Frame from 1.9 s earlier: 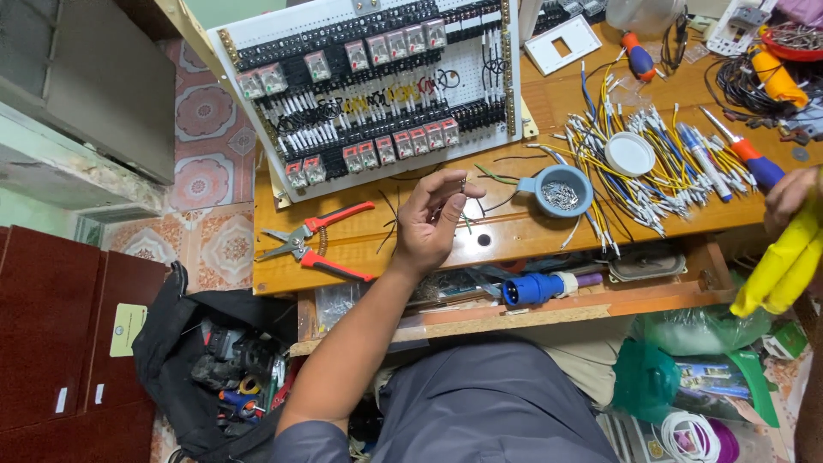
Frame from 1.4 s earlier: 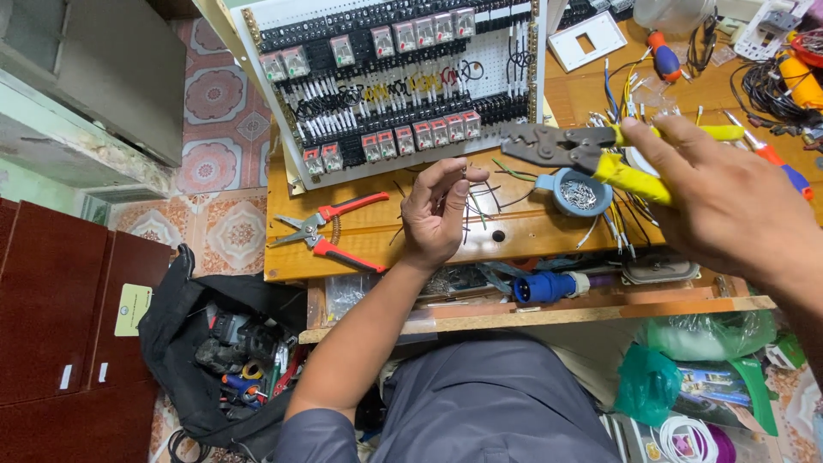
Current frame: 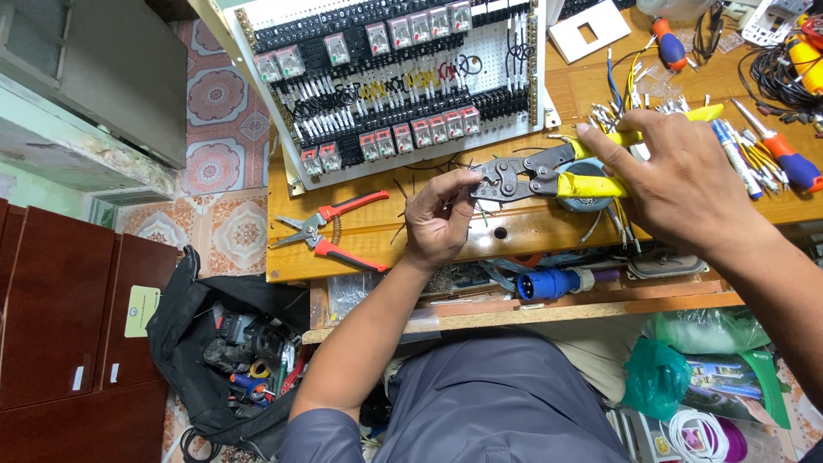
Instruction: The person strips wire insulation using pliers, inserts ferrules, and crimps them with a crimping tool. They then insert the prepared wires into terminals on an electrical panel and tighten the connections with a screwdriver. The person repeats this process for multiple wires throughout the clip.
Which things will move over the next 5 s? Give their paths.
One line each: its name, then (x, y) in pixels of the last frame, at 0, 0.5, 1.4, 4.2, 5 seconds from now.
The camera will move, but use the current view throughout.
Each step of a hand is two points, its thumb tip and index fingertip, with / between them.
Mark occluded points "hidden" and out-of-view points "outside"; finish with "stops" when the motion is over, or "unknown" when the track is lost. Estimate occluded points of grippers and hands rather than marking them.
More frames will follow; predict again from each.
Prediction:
yellow-handled crimping tool: (568, 167) (565, 172) (559, 162) outside outside
short black wire: (472, 186) (468, 184) (463, 175) (490, 191) (492, 190)
left hand: (471, 192)/(476, 179) (473, 190)/(476, 176) (470, 183)/(471, 161) (488, 196)/(491, 167) (495, 196)/(491, 168)
right hand: (634, 167)/(587, 132) (623, 172)/(603, 147) (636, 181)/(630, 156) outside unknown

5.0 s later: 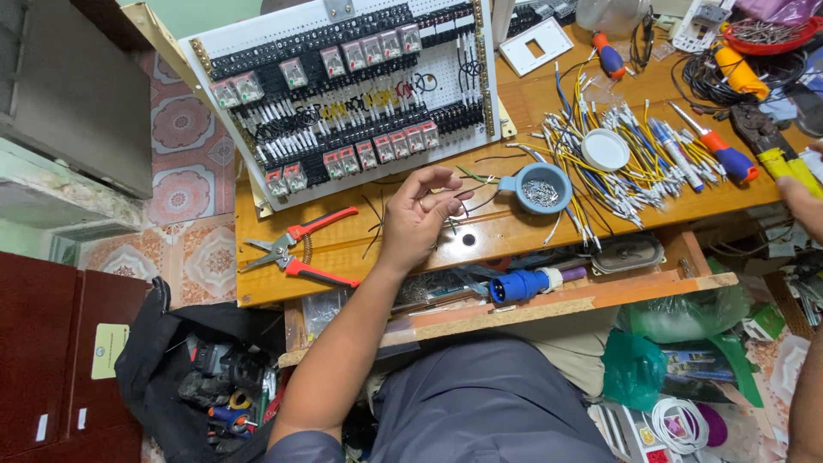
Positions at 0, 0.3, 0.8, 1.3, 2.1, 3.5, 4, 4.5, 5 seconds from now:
yellow-handled crimping tool: (796, 164) (776, 155) stops
short black wire: (454, 195) (455, 193) (445, 179) (437, 177) (440, 183) (409, 176) (422, 170) (432, 173) (440, 175)
left hand: (457, 201)/(451, 175) (457, 197)/(455, 171) (440, 188)/(433, 159) (430, 181)/(421, 156) (439, 179)/(433, 171) (400, 167)/(402, 160) (426, 177)/(427, 165) (435, 181)/(438, 174) (441, 185)/(443, 177)

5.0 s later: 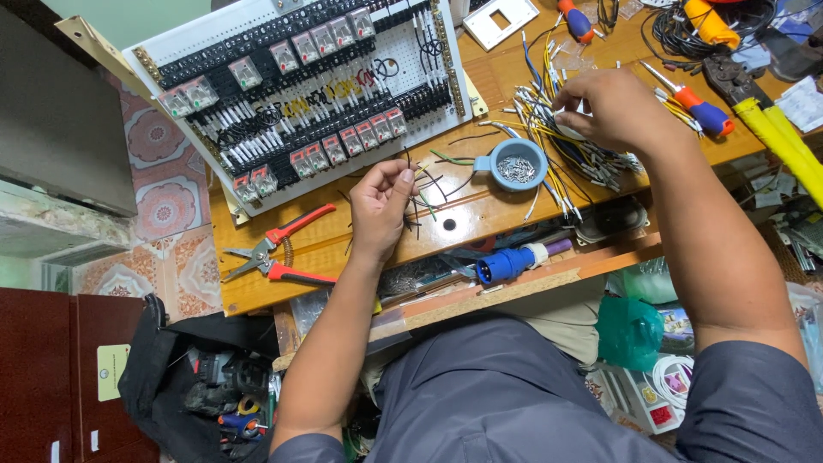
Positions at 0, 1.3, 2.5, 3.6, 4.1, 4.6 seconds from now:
short black wire: (409, 165) (415, 169) (401, 166) (409, 175) (421, 179) (428, 190)
small white wire sleeve: hidden hidden (480, 120) (422, 164) (429, 172) (434, 187)
left hand: (410, 174)/(412, 166) (415, 174)/(419, 167) (402, 169)/(406, 163) (414, 175)/(416, 166) (428, 180)/(429, 171) (435, 191)/(440, 200)
right hand: (560, 118)/(560, 108) (508, 171)/(512, 155) (491, 124)/(494, 126) (430, 155)/(421, 156) (439, 159)/(436, 157) (438, 183)/(444, 180)

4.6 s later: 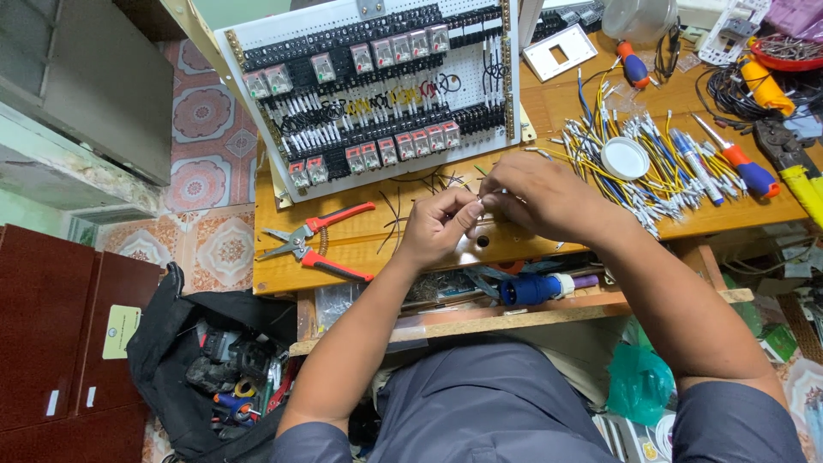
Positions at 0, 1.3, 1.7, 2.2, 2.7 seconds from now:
short black wire: (475, 203) (458, 201) (359, 253) (205, 317) (243, 287)
small white wire sleeve: (481, 201) (463, 197) (381, 267) (240, 330) hidden
left hand: (481, 205)/(484, 215) (453, 199)/(472, 205) (355, 247)/(369, 262) (207, 317)/(220, 303) (244, 295)/(258, 286)
right hand: (486, 198)/(492, 196) (584, 174)/(582, 163) (531, 181)/(528, 168) (341, 274)/(330, 232) (321, 272)/(305, 223)

